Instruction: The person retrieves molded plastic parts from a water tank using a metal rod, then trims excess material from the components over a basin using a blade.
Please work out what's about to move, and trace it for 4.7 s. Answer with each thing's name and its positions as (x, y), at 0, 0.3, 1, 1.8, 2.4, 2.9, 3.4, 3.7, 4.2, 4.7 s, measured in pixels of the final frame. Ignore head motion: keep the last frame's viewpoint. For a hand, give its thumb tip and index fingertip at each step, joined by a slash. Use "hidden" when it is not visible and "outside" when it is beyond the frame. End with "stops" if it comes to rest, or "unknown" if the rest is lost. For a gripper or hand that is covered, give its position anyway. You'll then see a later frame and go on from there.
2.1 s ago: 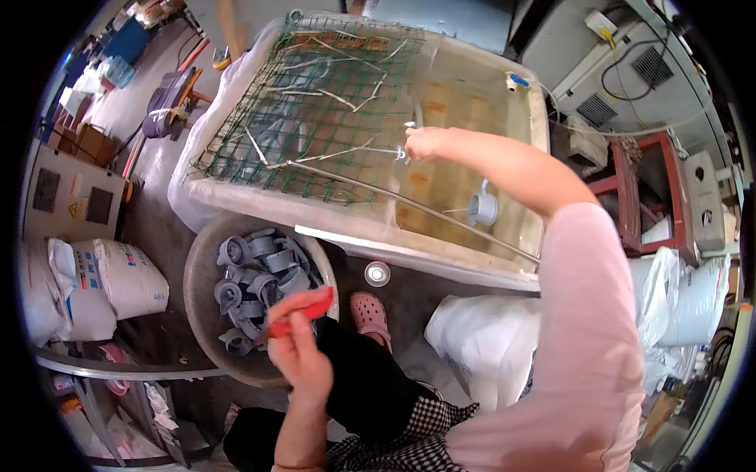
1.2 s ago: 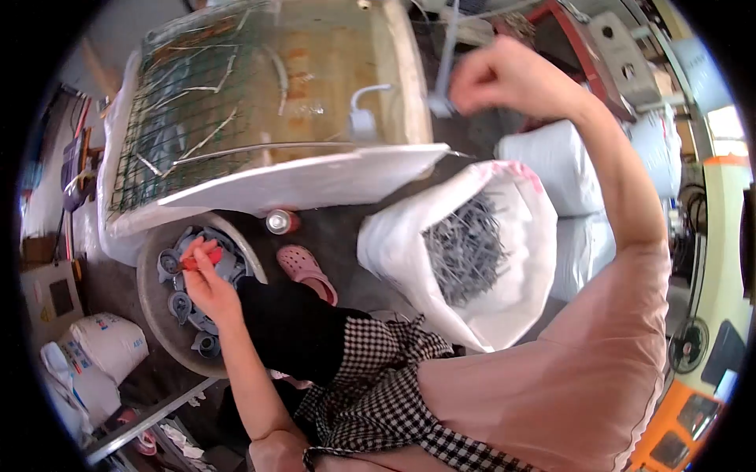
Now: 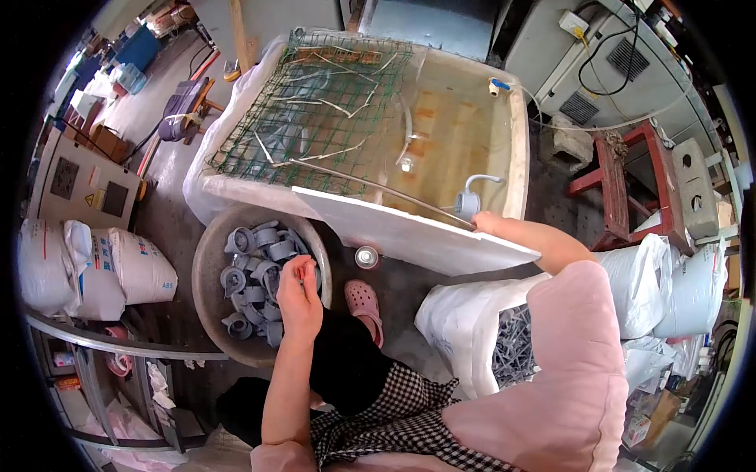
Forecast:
red-handled knife: (307, 269) (299, 267) (296, 281) (296, 274) (290, 281) (291, 276) (292, 280) (298, 279) (238, 320) (192, 316)
long metal rod: (413, 201) (456, 190) (611, 249) (571, 251) (524, 206) (466, 164) (537, 179) (533, 164) hidden hidden
gray plastic jug top with handle: (468, 203) (468, 203) (476, 208) (448, 193) (392, 155) hidden hidden hidden hidden hidden
left hand: (308, 268)/(307, 259) (303, 265)/(304, 259) (303, 278)/(304, 269) (300, 275)/(301, 269) (298, 275)/(299, 269) (294, 270)/(295, 264) (298, 277)/(295, 269) (305, 277)/(300, 272) (229, 313)/(238, 302) (202, 331)/(205, 312)
right hand: (473, 237)/(474, 227) (494, 208)/(490, 192) (657, 274)/(660, 269) (613, 270)/(613, 266) (530, 211)/(531, 209) (450, 165)/(451, 163) (576, 199)/(577, 192) (592, 205)/(591, 203) (487, 118)/(485, 110) (207, 329)/(194, 312)

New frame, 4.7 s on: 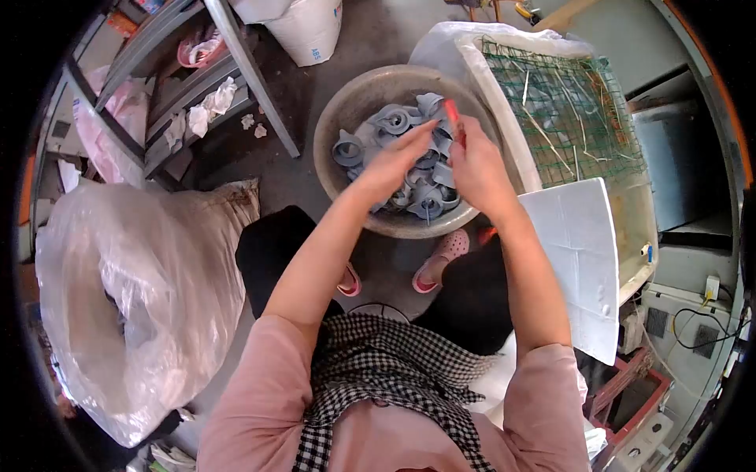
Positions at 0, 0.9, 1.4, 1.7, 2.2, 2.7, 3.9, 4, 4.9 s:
red-handled knife: (454, 118) (486, 102) (475, 102) (472, 157) (464, 162) (512, 121) (458, 150) (455, 152) (452, 101)
gray plastic jug top with handle: hidden (370, 92) (434, 120) (448, 124) (435, 133) (365, 160) (378, 92) (354, 88) (353, 93)
left hand: (427, 135)/(430, 124) (341, 100)/(342, 91) (385, 84)/(413, 91) (409, 157)/(430, 198) (419, 181)/(413, 209) (382, 181)/(371, 179) (410, 159)/(415, 151) (402, 152)/(403, 157) (339, 121)/(352, 157)
right hand: (455, 146)/(456, 118) (467, 104)/(464, 110) (470, 100)/(452, 110) (476, 105)/(460, 122) (466, 108)/(452, 129) (493, 121)/(501, 143) (462, 107)/(447, 105) (461, 105)/(442, 105) (435, 137)/(432, 123)

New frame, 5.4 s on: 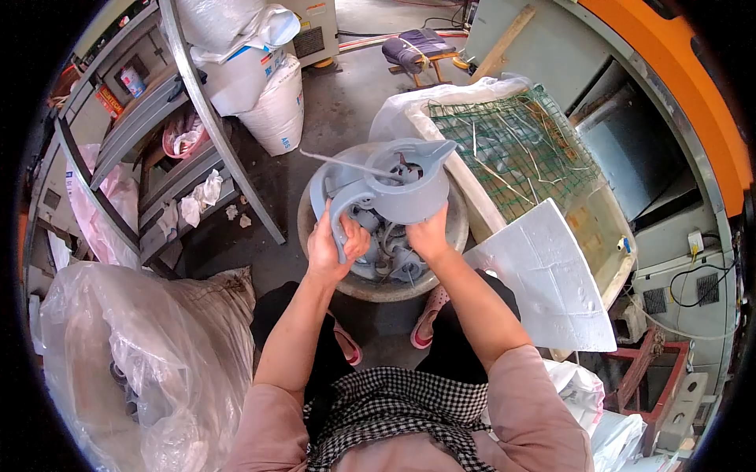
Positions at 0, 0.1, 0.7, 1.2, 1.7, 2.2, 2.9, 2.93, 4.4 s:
red-handled knife: (410, 173) (411, 172) (411, 158) (388, 205) (394, 248) (386, 246) (433, 204) (432, 196) (401, 168)
gray plastic jug top with handle: (338, 177) (339, 177) (353, 184) (308, 203) (85, 350) hidden hidden hidden hidden
gray plastic jug top with handle: (404, 185) (405, 183) (414, 170) (380, 182) (95, 278) hidden hidden hidden hidden
gray plastic jug top with handle: hidden hidden hidden hidden hidden (389, 263) (396, 176) stops
left hand: (330, 204)/(345, 233) (333, 204)/(347, 232) (354, 191)/(372, 214) (317, 195)/(339, 216) (97, 344)/(118, 347) (150, 247)/(132, 241) (356, 199)/(352, 207) (347, 195)/(347, 210) (341, 186)/(350, 217)
right hand: (403, 204)/(400, 199) (408, 199)/(405, 193) (408, 182)/(408, 180) (383, 200)/(394, 204) (398, 254)/(395, 250) (395, 257)/(395, 247) (422, 165)/(415, 176) (427, 163)/(419, 179) (409, 192)/(411, 184)

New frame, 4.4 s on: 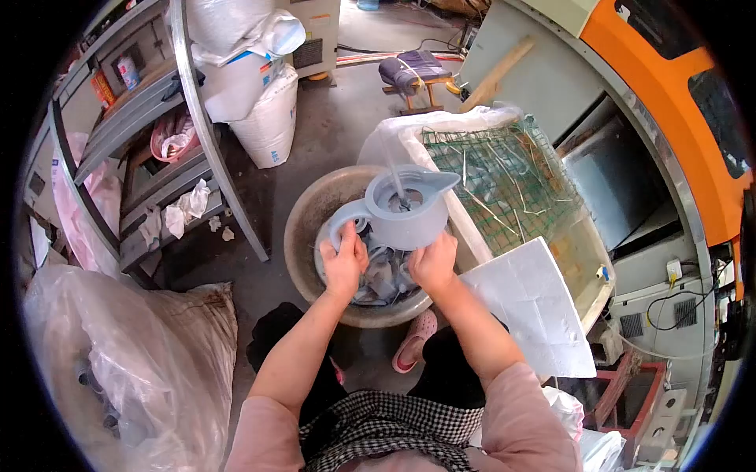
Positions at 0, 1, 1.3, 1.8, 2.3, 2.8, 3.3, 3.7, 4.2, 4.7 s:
red-handled knife: (409, 206) hidden hidden hidden (417, 199) (402, 248) (395, 246) (398, 238) (404, 252) (445, 212)
gray plastic jug top with handle: (405, 210) (402, 210) (400, 211) (400, 215) (414, 207) (399, 208) (393, 206) (369, 207) (324, 209) (335, 197)
gray plastic jug top with handle: hidden hidden hidden hidden hidden hidden hidden hidden (395, 267) (423, 209)
left hand: (346, 220)/(352, 252) (341, 226)/(348, 257) (340, 231)/(345, 257) (342, 228)/(348, 258) (363, 223)/(360, 254) (363, 235)/(362, 260) (361, 232)/(361, 255) (339, 227)/(341, 248) (327, 205)/(338, 220) (358, 222)/(358, 213)
right hand: (414, 231)/(417, 224) (411, 231)/(421, 207) (411, 231)/(414, 209) (417, 230)/(426, 215) (411, 228)/(405, 216) (399, 219)/(397, 234) (393, 220)/(392, 233) (393, 243)/(400, 246) (400, 259)/(403, 254) (444, 191)/(429, 189)

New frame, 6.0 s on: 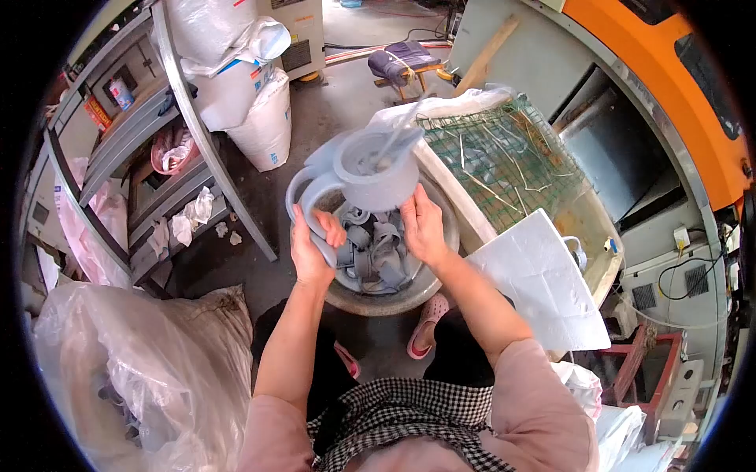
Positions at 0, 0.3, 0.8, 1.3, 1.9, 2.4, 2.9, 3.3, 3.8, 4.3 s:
red-handled knife: (408, 205) (417, 186) (403, 225) (411, 228) (412, 171) (399, 198) (381, 223) (392, 269) (405, 230) (432, 187)
gray plastic jug top with handle: (331, 163) (354, 173) (356, 188) (363, 190) (365, 176) (341, 200) (331, 220) (316, 209) (336, 180) (336, 175)
gray plastic jug top with handle: (377, 171) (408, 189) (397, 179) (407, 179) (416, 182) (390, 177) (377, 200) (360, 192) (387, 184) (395, 198)
gray plastic jug top with handle: hidden hidden hidden hidden hidden hidden hidden (386, 257) (411, 231) (433, 233)
left hand: (291, 206)/(324, 227) (315, 210)/(344, 234) (327, 204)/(348, 231) (341, 198)/(357, 229) (335, 198)/(358, 226) (326, 198)/(347, 219) (331, 208)/(344, 229) (322, 199)/(333, 220) (337, 205)/(345, 225) (342, 223)/(344, 237)
right hand: (404, 198)/(406, 194) (401, 207)/(396, 198) (390, 206)/(386, 209) (404, 187)/(414, 216) (402, 204)/(400, 194) (392, 193)/(399, 207) (380, 233)/(383, 226) (390, 277)/(397, 269) (403, 240)/(405, 236) (417, 189)/(425, 176)

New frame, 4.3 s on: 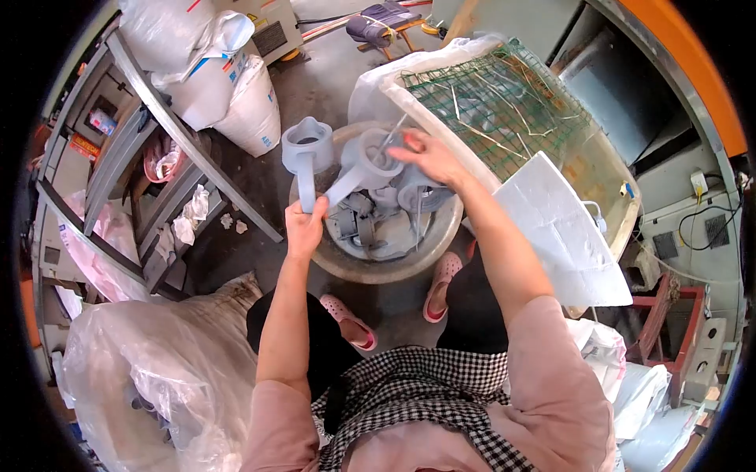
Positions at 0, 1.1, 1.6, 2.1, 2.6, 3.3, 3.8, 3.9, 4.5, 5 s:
red-handled knife: (412, 142) (409, 135) (403, 141) (410, 139) (409, 142) (394, 158) (409, 146) (404, 152) (397, 145) (424, 145)
gray plastic jug top with handle: (307, 147) (318, 160) (327, 157) (311, 163) (304, 169) (333, 170) (300, 148) (300, 144) (323, 146) (284, 195)
gray plastic jug top with handle: (373, 159) (373, 169) (373, 174) (363, 169) (360, 172) (375, 190) (368, 165) (371, 166) (373, 161) (333, 176)
gray plastic jug top with handle: (421, 190) (422, 182) (414, 185) (405, 188) (409, 189) (415, 202) (419, 196) (418, 202) (402, 199) (425, 191)
left hand: (321, 195)/(327, 208) (337, 200)/(332, 218) (351, 210)/(336, 211) (334, 195)/(330, 202) (323, 198)/(321, 213) (341, 208)/(337, 224) (311, 204)/(312, 213) (319, 213)/(314, 211) (357, 209)/(341, 211) (300, 195)/(312, 220)
right hand: (394, 145)/(405, 131) (399, 140)/(408, 128) (392, 148)/(396, 141) (398, 148)/(400, 147) (393, 148)/(394, 149) (383, 168)/(382, 155) (393, 156)/(399, 146) (384, 169)/(394, 145) (376, 166)/(399, 163) (412, 158)/(424, 151)

